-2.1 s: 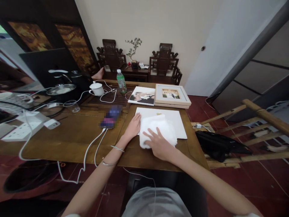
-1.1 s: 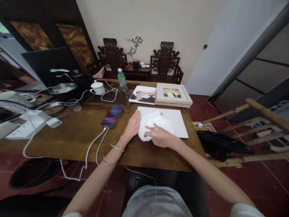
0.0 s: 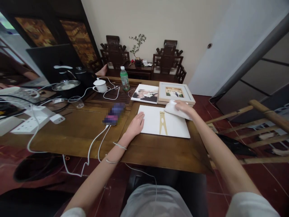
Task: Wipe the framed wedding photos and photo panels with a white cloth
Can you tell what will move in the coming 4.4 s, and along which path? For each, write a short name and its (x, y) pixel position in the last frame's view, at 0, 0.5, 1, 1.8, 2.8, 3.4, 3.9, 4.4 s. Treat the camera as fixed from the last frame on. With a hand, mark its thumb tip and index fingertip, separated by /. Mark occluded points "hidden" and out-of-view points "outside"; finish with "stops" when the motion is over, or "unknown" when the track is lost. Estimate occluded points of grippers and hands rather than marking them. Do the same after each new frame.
white cloth: (177, 110) (185, 130) (176, 108) (185, 130) (184, 132) (179, 115) (181, 124) (169, 118)
right hand: (177, 108)/(172, 105) (191, 139)/(178, 135) (178, 108)/(170, 106) (187, 136)/(177, 134) (189, 148)/(176, 147) (182, 126)/(169, 123) (187, 137)/(172, 134) (169, 131)/(157, 126)

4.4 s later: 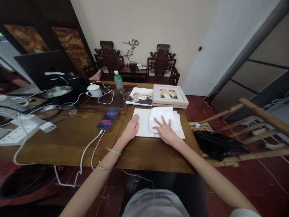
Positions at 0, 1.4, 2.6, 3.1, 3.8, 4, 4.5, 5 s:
white cloth: (164, 120) (159, 126) (154, 113) (156, 131) (145, 124) (150, 130) (146, 110) (170, 111)
left hand: (139, 122)/(141, 117) (139, 122)/(141, 117) (139, 122)/(141, 117) (138, 122)/(141, 117) (127, 113)/(134, 110) (135, 116)/(138, 114) (139, 122)/(142, 117) (139, 122)/(142, 118)
right hand: (165, 133)/(153, 129) (162, 139)/(149, 137) (151, 121)/(143, 118) (155, 146)/(145, 145) (144, 136)/(134, 136) (151, 140)/(140, 141) (141, 115)/(136, 115) (170, 111)/(163, 110)

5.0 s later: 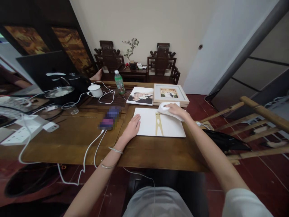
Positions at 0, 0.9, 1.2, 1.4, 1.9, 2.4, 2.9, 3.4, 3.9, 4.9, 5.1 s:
white cloth: (170, 110) (174, 114) (172, 109) (174, 114) (178, 126) (166, 114) (165, 131) (161, 111) (162, 134) (156, 128) (156, 114)
right hand: (171, 110)/(163, 109) (177, 120)/(168, 119) (175, 112)/(167, 110) (178, 120)/(169, 120) (184, 135)/(174, 135) (163, 120)/(154, 116) (170, 145)/(155, 147) (159, 118)/(149, 116) (163, 146)/(150, 148) (160, 138)/(148, 140) (156, 123)/(147, 121)

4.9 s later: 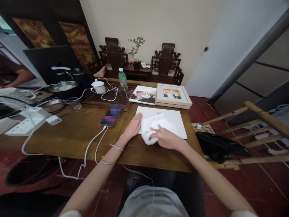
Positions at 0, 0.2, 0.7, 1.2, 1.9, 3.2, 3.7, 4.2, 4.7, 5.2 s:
white cloth: (158, 128) (159, 114) (151, 128) (154, 109) (179, 113) (179, 124) (177, 120) (177, 116) (179, 127) (165, 116)
left hand: (141, 121)/(144, 116) (142, 120)/(144, 116) (136, 113)/(141, 110) (143, 121)/(146, 117) stops
right hand: (161, 138)/(149, 139) (158, 123)/(149, 120) (151, 138)/(141, 142) (148, 114)/(142, 113) (179, 116)/(170, 114) (184, 135)/(172, 133) (181, 128)/(171, 127) (178, 126)/(168, 124) (186, 136)/(175, 135) (164, 128)/(153, 124)

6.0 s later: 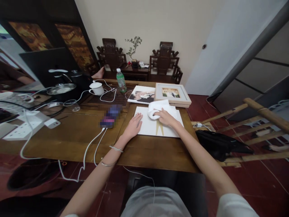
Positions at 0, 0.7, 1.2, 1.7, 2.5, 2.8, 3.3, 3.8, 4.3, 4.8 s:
white cloth: (162, 111) (163, 131) (158, 112) (158, 123) (159, 123) (156, 112) (154, 108) (180, 129) (177, 117) (177, 118)
right hand: (162, 119)/(152, 117) (165, 144)/(152, 146) (154, 121)/(146, 118) (159, 132)/(149, 133) (157, 132)/(150, 135) (149, 115)/(143, 114) (154, 108)/(148, 108) (185, 136)/(173, 134) (177, 123)/(169, 121) (179, 123)/(172, 121)

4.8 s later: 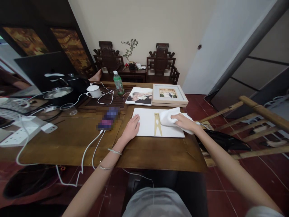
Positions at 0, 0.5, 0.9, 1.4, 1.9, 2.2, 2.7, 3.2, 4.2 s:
white cloth: (175, 118) (177, 126) (171, 109) (178, 127) (171, 115) (162, 114) (160, 128) (159, 116) (154, 117)
right hand: (177, 123)/(170, 121) (182, 132)/(175, 133) (173, 110)/(167, 108) (183, 132)/(177, 133) (172, 117)/(168, 117) (160, 118)/(153, 118) (164, 136)/(154, 137) (157, 124)/(150, 123) (151, 126)/(145, 124)

